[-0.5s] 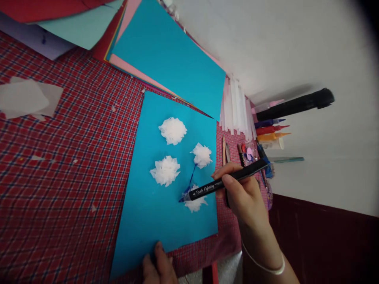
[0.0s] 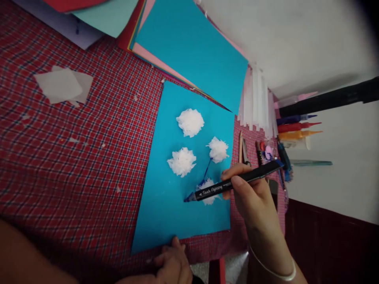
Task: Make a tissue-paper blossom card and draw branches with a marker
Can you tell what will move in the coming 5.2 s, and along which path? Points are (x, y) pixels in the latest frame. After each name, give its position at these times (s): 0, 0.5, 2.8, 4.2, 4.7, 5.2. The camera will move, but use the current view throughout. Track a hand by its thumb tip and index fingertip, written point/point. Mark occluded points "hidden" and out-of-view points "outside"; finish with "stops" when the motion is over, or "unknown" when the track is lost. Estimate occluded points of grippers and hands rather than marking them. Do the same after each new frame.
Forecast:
black marker with blue tip: (234, 182) (221, 206) (231, 275) outside outside (193, 280)
right hand: (231, 176)/(224, 179) (213, 203)/(207, 203) outside/(220, 259) outside outside (194, 283)/outside

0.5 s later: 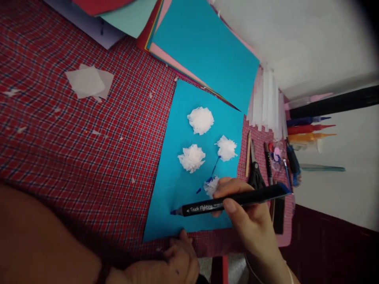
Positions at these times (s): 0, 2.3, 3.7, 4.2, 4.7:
black marker with blue tip: (231, 201) (239, 269) (221, 277) (194, 275) (201, 270)
right hand: (223, 198)/(217, 197) (231, 279)/(227, 252) outside/(213, 280) outside/(191, 276) (202, 273)/(197, 279)

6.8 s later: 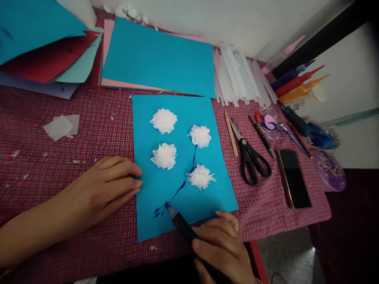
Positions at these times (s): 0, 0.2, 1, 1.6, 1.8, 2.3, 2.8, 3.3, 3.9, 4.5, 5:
black marker with blue tip: (200, 246) (215, 235) (202, 244) (191, 255) (181, 259) (195, 250) (186, 249) (193, 247) (197, 252) (198, 250) (204, 253)
right hand: (208, 242)/(200, 243) (214, 235)/(205, 232) (208, 241)/(202, 242) (197, 253)/(193, 257) (191, 259)/(188, 264) (195, 263)/(191, 263) (194, 259)/(184, 266) (199, 254)/(190, 253) (197, 255)/(188, 264) (197, 252)/(190, 258) outside/(207, 268)

